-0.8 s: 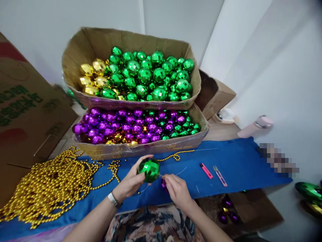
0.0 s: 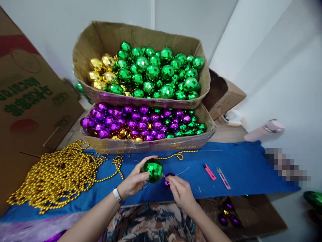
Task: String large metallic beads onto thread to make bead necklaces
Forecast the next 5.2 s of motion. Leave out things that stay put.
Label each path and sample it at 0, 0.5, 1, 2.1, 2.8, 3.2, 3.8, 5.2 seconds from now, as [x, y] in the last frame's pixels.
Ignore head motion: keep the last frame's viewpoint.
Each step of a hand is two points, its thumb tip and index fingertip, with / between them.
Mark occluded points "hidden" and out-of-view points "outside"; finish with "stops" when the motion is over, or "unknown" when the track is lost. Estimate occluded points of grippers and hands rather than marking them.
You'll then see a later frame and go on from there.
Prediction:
right hand: [171, 182]/[165, 179] [170, 182]/[164, 181] [170, 184]/[164, 183] [169, 185]/[163, 184] stops

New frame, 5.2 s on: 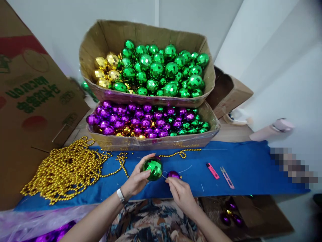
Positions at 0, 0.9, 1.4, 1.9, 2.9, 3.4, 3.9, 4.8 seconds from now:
large green faceted bead: [153, 169] [142, 164] [142, 164] [143, 165] [139, 158] [141, 161] [152, 171] [156, 174]
long needle with thread: [165, 177] [161, 171] [161, 171] [161, 171] [162, 169] [160, 174] [164, 180] [166, 181]
left hand: [151, 171]/[153, 155] [148, 170]/[144, 153] [147, 168]/[145, 152] [145, 168]/[146, 153] [136, 153]/[139, 149] [136, 155]/[142, 153] [148, 173]/[151, 157] [148, 174]/[153, 158]
right hand: [172, 183]/[165, 182] [176, 181]/[170, 177] [177, 180]/[173, 177] [179, 180]/[174, 177] [178, 181]/[173, 178] [174, 185]/[168, 182] [170, 186]/[163, 183] [170, 185]/[164, 186]

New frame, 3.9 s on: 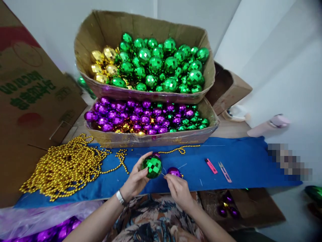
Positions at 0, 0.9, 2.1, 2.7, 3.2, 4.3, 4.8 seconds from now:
large green faceted bead: [152, 166] [156, 170] [156, 169] [161, 178] [162, 178] [175, 164] [155, 170]
large purple faceted bead: [174, 175] [174, 175] [174, 175] [174, 175] [174, 175] [162, 162] [145, 162]
long needle with thread: [164, 175] [166, 176] [148, 161] [153, 172] [159, 166] outside [285, 116]
left hand: [148, 169]/[151, 153] [148, 170]/[152, 154] [143, 156]/[145, 155] [154, 169]/[152, 171] [156, 161]/[156, 162] [156, 168]/[168, 165] [141, 174]/[148, 173]
right hand: [170, 181]/[163, 178] [170, 180]/[164, 181] [169, 179]/[165, 180] [171, 182]/[169, 182] [165, 173]/[160, 174] outside [274, 125]/[269, 127]

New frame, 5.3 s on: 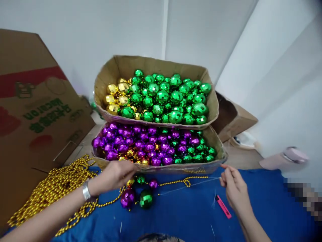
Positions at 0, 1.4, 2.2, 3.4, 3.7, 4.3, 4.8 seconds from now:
large gold faceted bead: hidden [149, 133] [155, 172] [166, 194] [163, 194] [156, 197] [158, 197]
long needle with thread: [221, 171] [176, 169] [171, 184] [154, 185] [151, 186] [144, 190] [147, 189]
right hand: [227, 170]/[221, 167] [188, 187]/[181, 179] [183, 195]/[176, 189] [175, 201]/[174, 209] [173, 201]/[173, 211] [168, 206]/[168, 214] [172, 206]/[171, 214]

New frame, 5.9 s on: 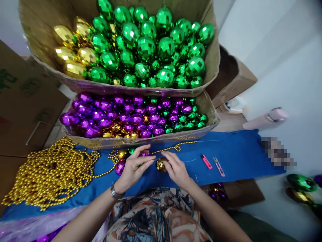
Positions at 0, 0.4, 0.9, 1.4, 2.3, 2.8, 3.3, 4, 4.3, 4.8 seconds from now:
large gold faceted bead: [162, 165] [162, 175] hidden hidden [142, 173] stops
large green faceted bead: hidden hidden hidden [164, 77] [167, 78] [147, 141] [146, 143] [148, 148] [156, 152] [156, 154]
long needle with thread: [152, 161] [151, 160] [209, 142] [277, 120] [186, 130] [170, 150] [169, 151] [171, 156] [171, 159] [170, 160]
left hand: [152, 162]/[156, 157] [146, 154]/[148, 153] [172, 185]/[173, 178] [147, 174]/[150, 167] [169, 85]/[165, 66] [141, 137]/[144, 126] [140, 139]/[143, 127] [150, 154]/[146, 136] [158, 161]/[154, 138] [158, 161]/[153, 142]
right hand: [165, 162]/[160, 153] [161, 167]/[157, 169] [188, 156]/[184, 158] [258, 130]/[254, 132] [191, 149]/[186, 146] [186, 161]/[181, 158] [188, 162]/[182, 159] [192, 164]/[184, 160] [181, 165]/[174, 162] [179, 166]/[173, 163]

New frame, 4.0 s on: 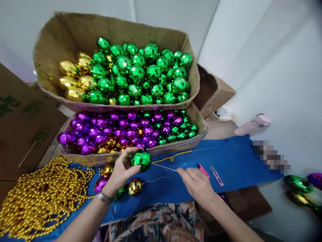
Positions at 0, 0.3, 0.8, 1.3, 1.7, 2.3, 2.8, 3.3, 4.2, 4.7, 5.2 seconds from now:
large green faceted bead: [141, 161] [149, 165] [149, 167] [158, 171] [163, 176] [152, 180] [150, 176] [151, 176] [157, 182] [161, 186] [160, 178]
long needle with thread: [165, 167] [164, 171] [164, 172] [146, 163] [150, 168] [139, 175] [139, 170] [141, 171] [152, 174] [147, 167] [170, 159]
left hand: [142, 167]/[139, 149] [150, 173]/[146, 151] [150, 174]/[146, 154] [147, 171]/[150, 155] [114, 172]/[114, 173] [104, 171]/[104, 167] [131, 164]/[132, 164] [139, 166]/[137, 166] [148, 170]/[147, 174] [138, 160]/[137, 165] [169, 189]/[168, 177]
right hand: [184, 174]/[177, 170] [174, 176]/[167, 173] [173, 177]/[167, 175] [171, 177]/[167, 180] [173, 181]/[170, 183] [164, 183]/[160, 186] [163, 182]/[159, 183] [164, 181]/[161, 182] [159, 177]/[158, 177] [159, 174]/[155, 168] [165, 171]/[161, 171]

